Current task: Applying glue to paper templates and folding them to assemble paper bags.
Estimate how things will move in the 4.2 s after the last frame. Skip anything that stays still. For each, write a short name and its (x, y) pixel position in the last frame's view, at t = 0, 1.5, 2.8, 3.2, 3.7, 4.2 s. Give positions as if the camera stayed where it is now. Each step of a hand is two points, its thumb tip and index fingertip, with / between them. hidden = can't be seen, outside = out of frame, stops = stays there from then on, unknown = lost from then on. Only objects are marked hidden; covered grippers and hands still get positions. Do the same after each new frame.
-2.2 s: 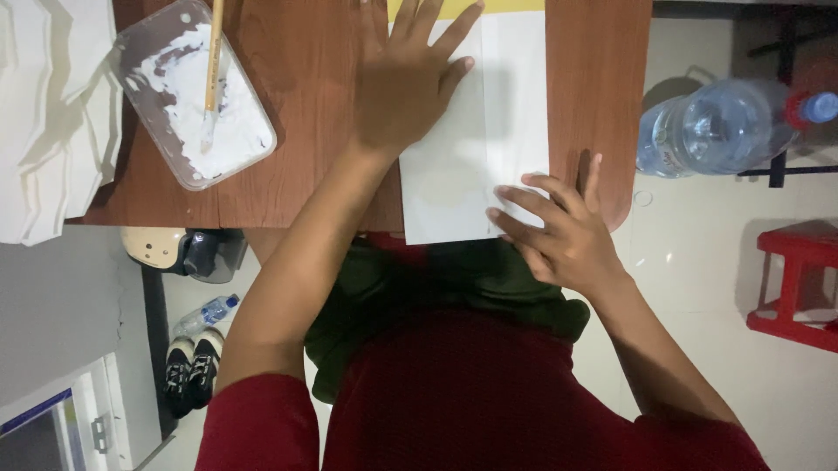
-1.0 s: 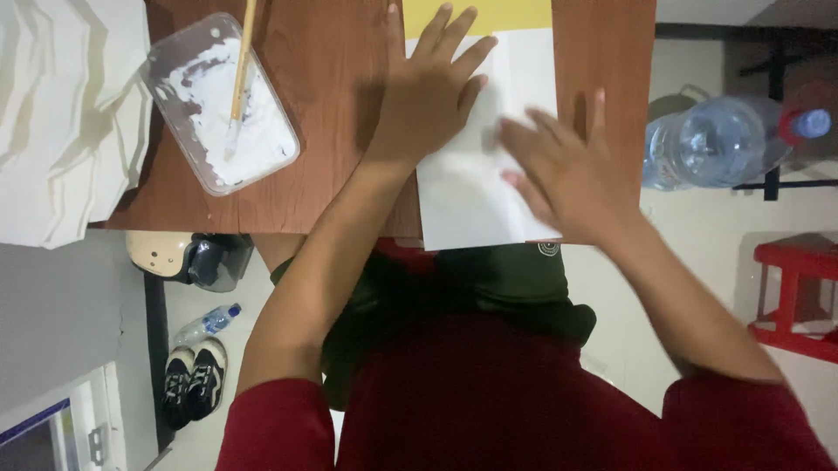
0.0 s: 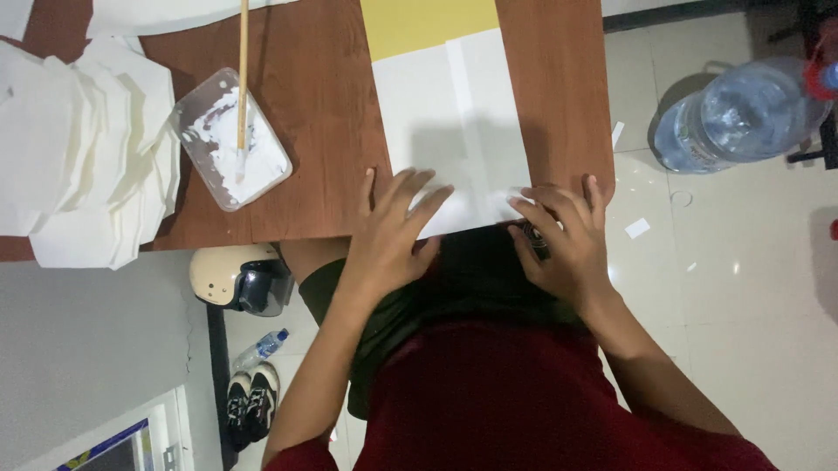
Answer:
left hand: (442, 234)/(453, 186) (462, 174)/(437, 104) (473, 216)/(441, 107) (467, 214)/(442, 108) (467, 212)/(436, 110) (466, 215)/(435, 111)
right hand: (511, 222)/(511, 196) (498, 232)/(501, 221) (507, 219)/(507, 219) (503, 231)/(498, 218) (505, 236)/(466, 223) (495, 90)/(468, 79)

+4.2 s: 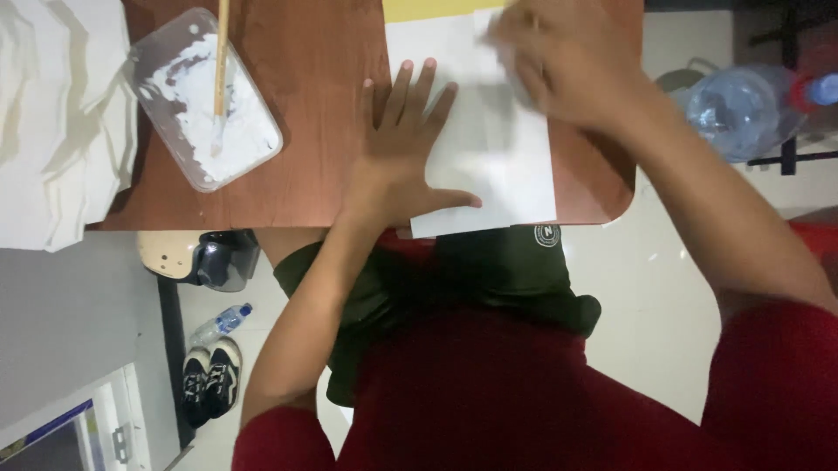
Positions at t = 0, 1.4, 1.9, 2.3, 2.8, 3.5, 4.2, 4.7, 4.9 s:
left hand: (481, 201)/(453, 81) (487, 137)/(453, 44) (467, 109)/(457, 56) (470, 109)/(457, 56) (461, 117)/(445, 79) (471, 148)/(444, 66) (481, 157)/(447, 65) (466, 122)/(469, 59) (467, 59)/(483, 18)
right hand: (524, 60)/(496, 45) outside outside outside (547, 107)/(527, 101) (489, 188)/(504, 169) (580, 149)/(597, 153) (528, 213)/(541, 194) (524, 208)/(519, 199)

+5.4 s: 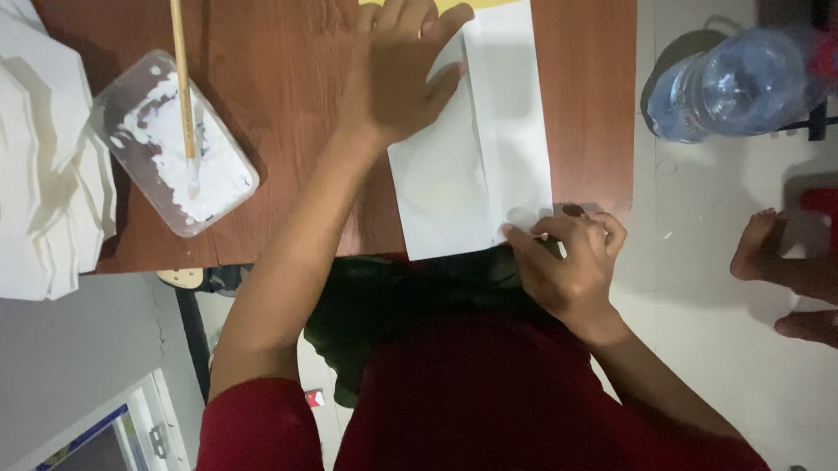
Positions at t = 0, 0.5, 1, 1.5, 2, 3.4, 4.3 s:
white paper bag sheet: (463, 128) (468, 127) (467, 133) (468, 133) (464, 135) (442, 138) (442, 140)
left hand: (454, 65)/(463, 19) (442, 48)/(462, 26) (461, 81)/(462, 23) (469, 93)/(468, 40) (451, 50)/(445, 21) (448, 252)/(445, 183) (440, 240)/(428, 175)
right hand: (516, 230)/(508, 222) (514, 230)/(509, 227) (516, 235)/(518, 235) (512, 241)/(507, 241) (499, 197)/(503, 140) (482, 126)/(464, 80) (514, 264)/(500, 241)

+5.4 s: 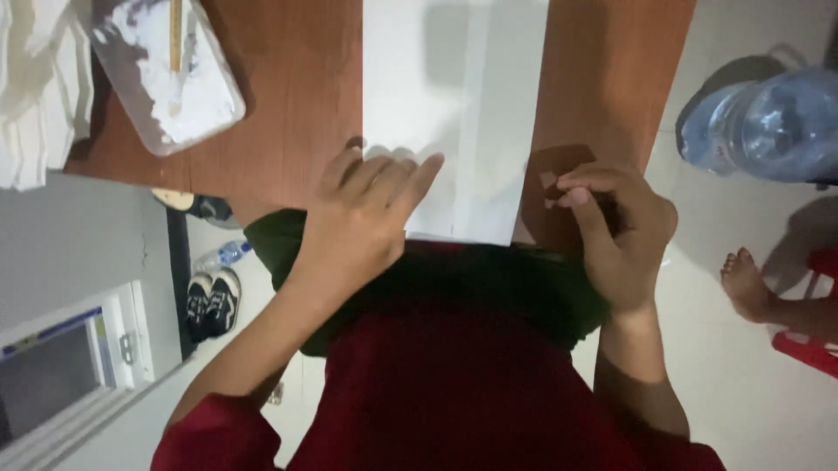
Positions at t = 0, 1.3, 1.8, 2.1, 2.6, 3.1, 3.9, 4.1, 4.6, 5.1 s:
white paper bag sheet: (448, 115) (432, 123) (431, 110) (439, 116) (444, 115) (451, 111) (440, 103) (453, 93) (456, 120) (445, 131)
left hand: (388, 190)/(437, 154) (456, 150)/(462, 124) (458, 126)/(472, 119) (452, 118)/(466, 102) (453, 93)/(433, 102) (451, 87)/(451, 76) (433, 91)/(431, 77) (444, 79)/(443, 68) (449, 81)/(461, 79) (425, 105)/(450, 96)
right hand: (573, 178)/(559, 181) (502, 161)/(486, 132) (493, 150)/(480, 139) (485, 141)/(480, 139) (477, 120)/(483, 134) (468, 121)/(474, 117) (461, 111)/(470, 98) (467, 106)/(484, 89) (442, 262)/(438, 243) (448, 259)/(440, 235)

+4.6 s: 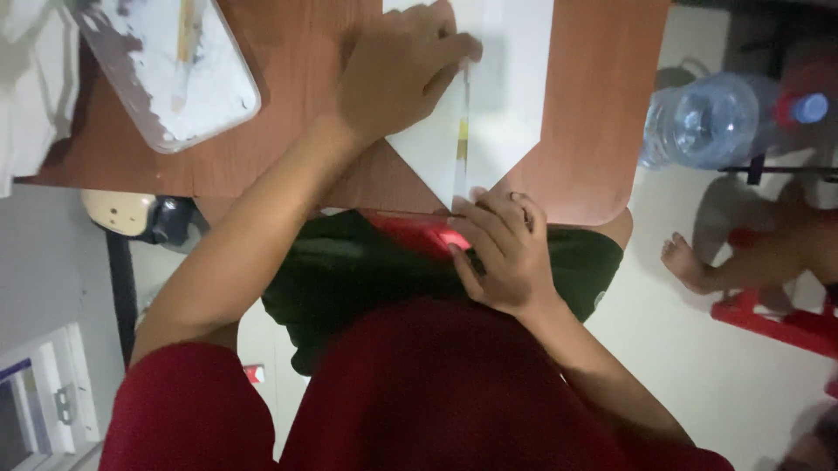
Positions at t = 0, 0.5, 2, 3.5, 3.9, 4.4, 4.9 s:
white paper bag sheet: (466, 85) (455, 97) (444, 111) (468, 107) (469, 101) (474, 98) (476, 94)
wooden glue brush: (187, 10) (187, 10) (187, 10) (585, 18) (662, 199) (670, 206) (658, 177)
left hand: (457, 48)/(470, 44) (431, 75)/(456, 65) (425, 127)/(444, 103) (459, 151)/(463, 87) (462, 166)/(465, 76) (465, 158)/(469, 71) (470, 155)/(471, 68)
right hand: (454, 234)/(451, 213) (460, 229)/(457, 200) (449, 135)/(446, 122) (584, 15)/(539, 13) (615, 191)/(608, 157) (618, 177)/(594, 157) (622, 160)/(608, 136)

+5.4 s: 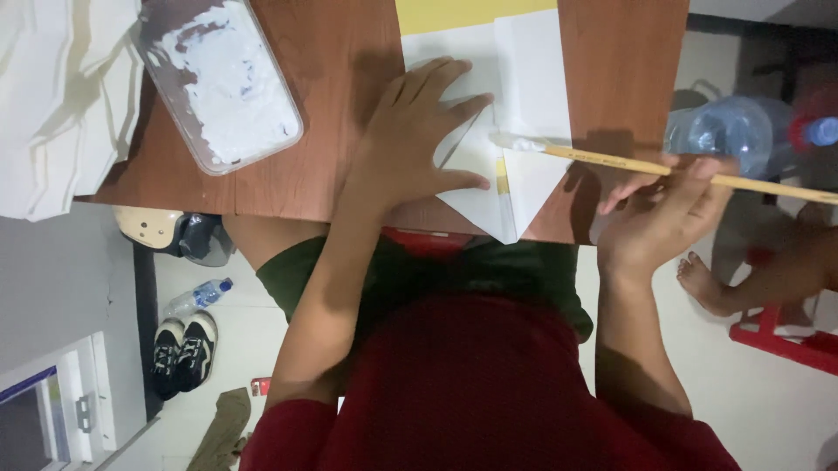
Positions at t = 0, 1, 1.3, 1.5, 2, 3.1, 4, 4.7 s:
white paper bag sheet: (492, 124) (493, 114) (493, 114) (492, 113) (494, 116) (493, 118) (490, 117) (478, 102)
wooden glue brush: (681, 174) (674, 195) (649, 207) (634, 209) (657, 210) (662, 211) (675, 193) outside
left hand: (483, 183)/(488, 99) (478, 174)/(493, 94) (478, 172)/(492, 91) (479, 170)/(491, 88) (475, 171)/(491, 90) (475, 176)/(488, 89) (478, 173)/(486, 89) (443, 160)/(421, 73)
right hand: (704, 171)/(676, 164) (658, 167)/(648, 179) (646, 194)/(646, 175) (626, 192)/(625, 178) (641, 189)/(636, 175) (634, 199)/(617, 179) (650, 176)/(639, 164) outside

